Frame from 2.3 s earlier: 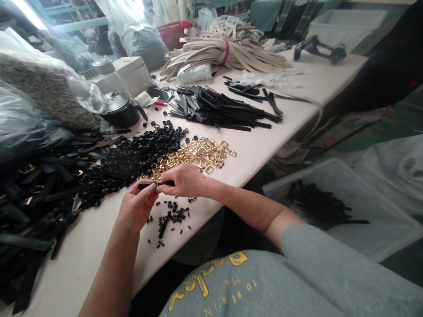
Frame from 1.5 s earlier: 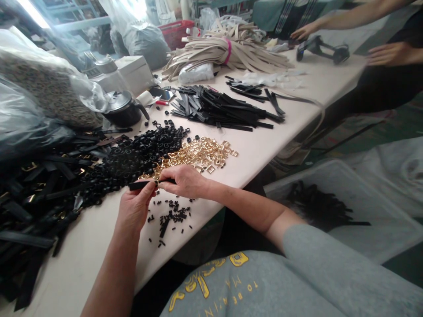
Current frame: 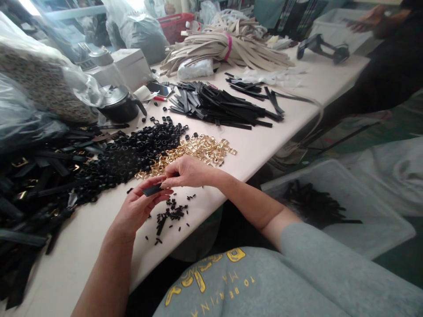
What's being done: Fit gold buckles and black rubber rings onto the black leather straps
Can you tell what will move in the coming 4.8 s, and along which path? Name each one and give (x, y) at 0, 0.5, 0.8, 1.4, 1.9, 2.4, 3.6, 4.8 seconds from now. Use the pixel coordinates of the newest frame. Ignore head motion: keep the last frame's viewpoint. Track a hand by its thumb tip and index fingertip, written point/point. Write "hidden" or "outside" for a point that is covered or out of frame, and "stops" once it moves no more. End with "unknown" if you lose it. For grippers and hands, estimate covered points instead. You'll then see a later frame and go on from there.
black leather strap: (157, 188) (157, 193) (161, 184) (150, 158) (146, 157) (132, 162) (145, 166) (139, 173)
gold buckle: (162, 187) (161, 190) (161, 182) (154, 175) (152, 175) (156, 177) (157, 176) hidden
black rubber ring: (130, 191) (130, 191) (130, 191) (130, 191) (130, 191) (132, 190) (142, 181) (145, 182)
left hand: (159, 190)/(162, 179) (160, 194)/(161, 185) (162, 187)/(159, 187) (157, 179)/(155, 177) (159, 179)/(161, 181) (129, 191)/(128, 190) (143, 184)/(140, 184) (145, 184)/(142, 179)
right hand: (163, 186)/(174, 185) (164, 188)/(174, 185) (163, 174)/(168, 174) (156, 180)/(149, 179) (149, 180)/(147, 179) (152, 178)/(159, 183) (154, 178)/(160, 182) (156, 183)/(161, 186)

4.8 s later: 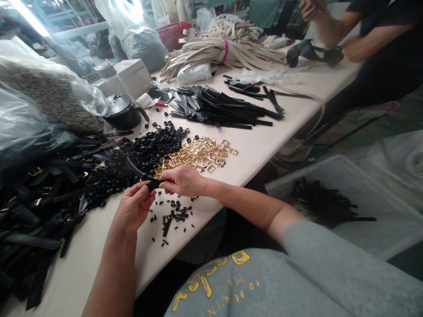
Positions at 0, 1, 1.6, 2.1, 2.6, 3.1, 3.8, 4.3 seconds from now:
black rubber ring: (149, 185) (154, 183) (152, 182) (151, 180) (155, 181) (157, 183) (154, 181) (158, 182)
left hand: (150, 188)/(147, 183) (153, 183)/(150, 180) (151, 181)/(147, 181) (151, 178)/(149, 178) (156, 184)/(151, 181) (155, 187)/(153, 182) (155, 182)/(150, 182) (160, 186)/(154, 183)

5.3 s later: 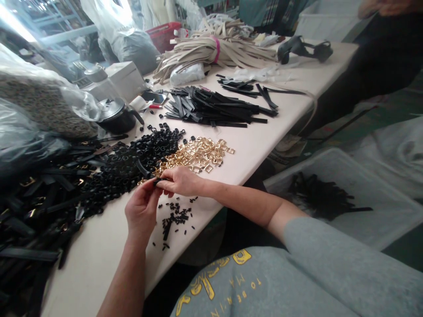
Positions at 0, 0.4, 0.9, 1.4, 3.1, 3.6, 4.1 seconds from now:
black leather strap: (148, 174) (142, 181) (125, 187) (129, 181) hidden hidden hidden
black rubber ring: (157, 180) (148, 183) (146, 186) (144, 185) hidden hidden hidden
left hand: (161, 189)/(156, 181) (138, 178)/(143, 181) (151, 186)/(147, 185) (146, 183)/(142, 186) unknown
right hand: (156, 186)/(161, 189) (160, 186)/(162, 189) (155, 188)/(161, 191) (152, 187)/(159, 191) (159, 193)/(159, 194) (187, 144)/(187, 145) (227, 127)/(225, 124)

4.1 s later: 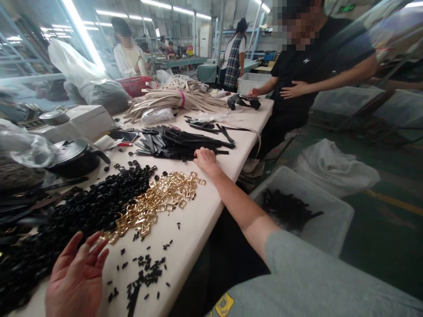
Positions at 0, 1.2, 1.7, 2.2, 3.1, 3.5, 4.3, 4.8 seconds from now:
black leather strap: hidden (135, 222) (144, 219) (151, 207) (163, 219) (151, 222) (148, 229) (149, 228)
right hand: (196, 159)/(195, 157) (157, 208)/(159, 210) (157, 222)/(143, 210) (144, 209)/(139, 198) (151, 219)/(151, 222) (148, 227)/(148, 220) (139, 240)/(140, 231) (141, 234)/(146, 233)

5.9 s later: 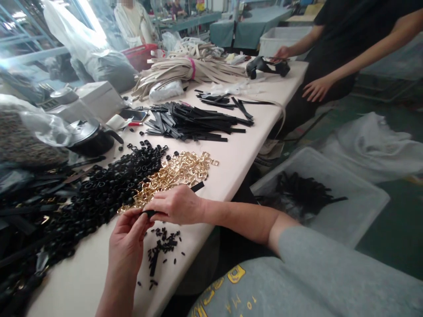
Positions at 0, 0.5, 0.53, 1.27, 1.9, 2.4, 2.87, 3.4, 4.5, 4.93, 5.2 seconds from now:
black leather strap: (171, 202) (185, 177) (188, 174) (198, 157) (177, 196) (171, 196) (167, 205) (173, 199) (170, 205) (172, 203) (173, 191)
black rubber ring: hidden hidden hidden hidden (151, 208) (145, 210) (144, 224) (146, 215) (155, 211) (155, 213) (158, 194)
left hand: (146, 214)/(140, 211) (147, 196)/(144, 190) (147, 190)/(144, 186) (167, 158)/(166, 160) (147, 216)/(144, 214) (142, 215)/(139, 216) (141, 222)/(143, 218) (144, 216)/(140, 214) (154, 214)/(154, 213) (150, 214)/(150, 215) (125, 220)/(123, 219)
right hand: (148, 219)/(148, 209) (167, 183)/(171, 184) (170, 178)/(173, 179) (183, 157)/(184, 158) (155, 208)/(162, 207) (152, 211)/(159, 207) (151, 223)/(154, 217) (150, 217)/(158, 211) (155, 219)/(159, 210) (163, 211)/(167, 209) (165, 195)/(166, 197)

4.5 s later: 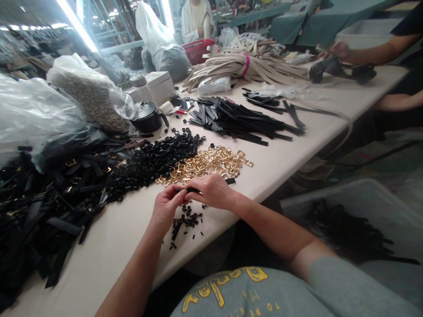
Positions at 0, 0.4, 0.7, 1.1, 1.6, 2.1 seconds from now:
black leather strap: (200, 188) (201, 188) (204, 178) (209, 166) stops
black rubber ring: (186, 189) (186, 191) (191, 176) (199, 162) stops
left hand: (186, 192)/(184, 191) (183, 190)/(181, 192) (163, 189)/(160, 188) (190, 178)/(190, 176) (183, 180)/(180, 178) (180, 188)/(177, 188)
right hand: (186, 196)/(189, 190) (193, 192)/(196, 191) (198, 179)/(197, 181) (203, 167)/(200, 168) stops

